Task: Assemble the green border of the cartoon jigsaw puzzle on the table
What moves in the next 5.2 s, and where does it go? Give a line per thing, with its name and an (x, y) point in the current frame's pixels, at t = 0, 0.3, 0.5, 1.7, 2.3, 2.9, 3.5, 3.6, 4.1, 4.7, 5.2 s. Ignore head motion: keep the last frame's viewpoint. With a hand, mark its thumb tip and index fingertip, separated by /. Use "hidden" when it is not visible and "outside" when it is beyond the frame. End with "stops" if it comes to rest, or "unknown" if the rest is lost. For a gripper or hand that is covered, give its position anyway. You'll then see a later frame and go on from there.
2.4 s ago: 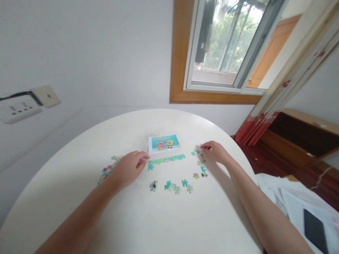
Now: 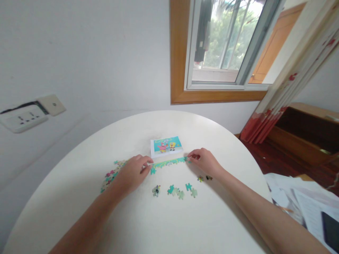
teal edge puzzle piece: (207, 171) (207, 171) (207, 171) (207, 171) (207, 171) (203, 169) (193, 168) (193, 167) (193, 165) (191, 170) (192, 170)
left hand: (149, 165)/(151, 164) (149, 166)/(152, 164) (149, 166)/(152, 164) (148, 170)/(152, 164) (148, 172)/(152, 165) stops
right hand: (190, 159)/(188, 159) (189, 159)/(187, 159) (191, 158)/(188, 158) (193, 164)/(189, 163) (213, 166)/(207, 164) (211, 171)/(205, 171) (201, 168)/(195, 169) (200, 166)/(195, 167) (197, 163)/(193, 164) (195, 166)/(191, 168) (199, 169)/(195, 167)

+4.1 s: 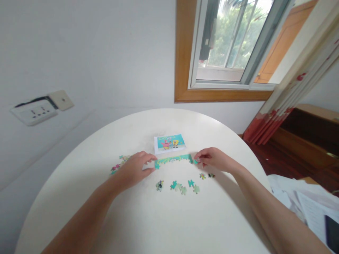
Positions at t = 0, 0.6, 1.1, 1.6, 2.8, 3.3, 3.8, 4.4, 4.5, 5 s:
teal edge puzzle piece: (195, 162) (194, 167) (194, 167) (196, 167) (178, 171) (170, 172) (167, 174) (156, 175) stops
left hand: (152, 168)/(156, 161) (153, 168)/(156, 161) (153, 167)/(156, 161) (152, 167)/(156, 161) (153, 165)/(157, 159) (161, 174)/(165, 168) (166, 176)/(166, 173) (155, 172)/(150, 176) (156, 171)/(150, 176) (154, 170)/(145, 178)
right hand: (199, 161)/(195, 162) (198, 164)/(194, 165) (201, 167)/(197, 164) (200, 170)/(199, 169) (184, 172)/(180, 172) (176, 172)/(172, 170) (171, 177)/(170, 173) (178, 172)/(174, 169) (177, 172)/(174, 169) (181, 166)/(177, 164)

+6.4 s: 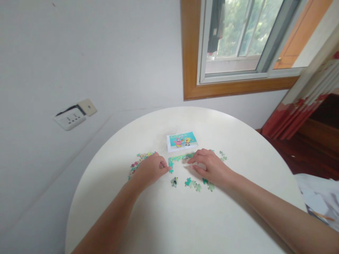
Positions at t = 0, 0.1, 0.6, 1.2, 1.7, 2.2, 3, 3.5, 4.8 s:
left hand: (168, 167)/(164, 169) (169, 167)/(165, 169) (171, 174)/(172, 158) (169, 173)/(170, 160) (169, 171)/(171, 160) (169, 169)/(171, 158) (170, 168)/(172, 157) (168, 167)/(171, 156) (165, 164)/(167, 157)
right hand: (194, 167)/(188, 164) (195, 166)/(189, 163) (216, 153)/(212, 151) (207, 157)/(205, 156) (207, 157)/(204, 154) (206, 155)/(203, 153) (206, 155)/(203, 153) (206, 154)/(203, 151) (220, 150)/(215, 148)

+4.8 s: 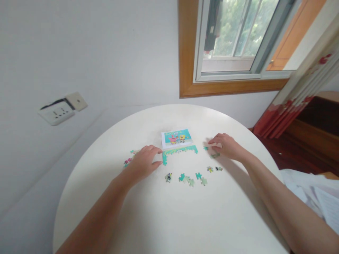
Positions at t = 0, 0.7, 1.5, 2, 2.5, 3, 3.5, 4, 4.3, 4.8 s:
small teal puzzle piece: (206, 148) (204, 150) (197, 154) stops
right hand: (214, 147)/(209, 145) (208, 151)/(205, 149) (198, 156)/(198, 152) (200, 155)/(199, 154) (203, 153)/(199, 153) (203, 154)/(199, 156) (196, 157)/(196, 150) (199, 155)/(196, 149) (215, 148)/(208, 148) (213, 161)/(207, 162)

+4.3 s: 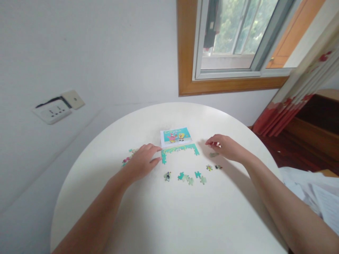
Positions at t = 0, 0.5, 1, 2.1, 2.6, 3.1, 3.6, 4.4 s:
teal edge puzzle piece: (181, 176) (181, 176) (181, 176) (192, 163) (201, 159) (201, 160) (201, 159) (200, 157)
right hand: (214, 146)/(207, 147) (212, 160)/(206, 160) (185, 180)/(184, 173) (198, 160)/(197, 163) (206, 153)/(204, 156) (203, 162)/(202, 159) stops

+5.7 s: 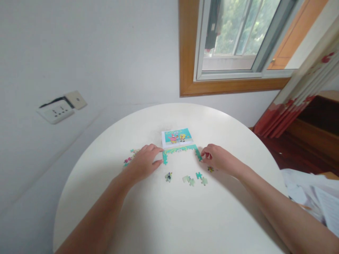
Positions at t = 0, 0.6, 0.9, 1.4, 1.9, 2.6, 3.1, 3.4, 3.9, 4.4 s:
pale green puzzle piece: (192, 182) (192, 182) (192, 182) (192, 182) (192, 182) (192, 182) (192, 180) (189, 179) (189, 178) (187, 175)
right hand: (204, 160)/(202, 158) (207, 156)/(202, 159) (206, 155)/(201, 157) (222, 157)/(217, 159) (205, 177)/(198, 176) (213, 166)/(205, 167) (194, 181)/(189, 177) (194, 179)/(187, 179) (191, 184)/(187, 176) (226, 142)/(221, 143)

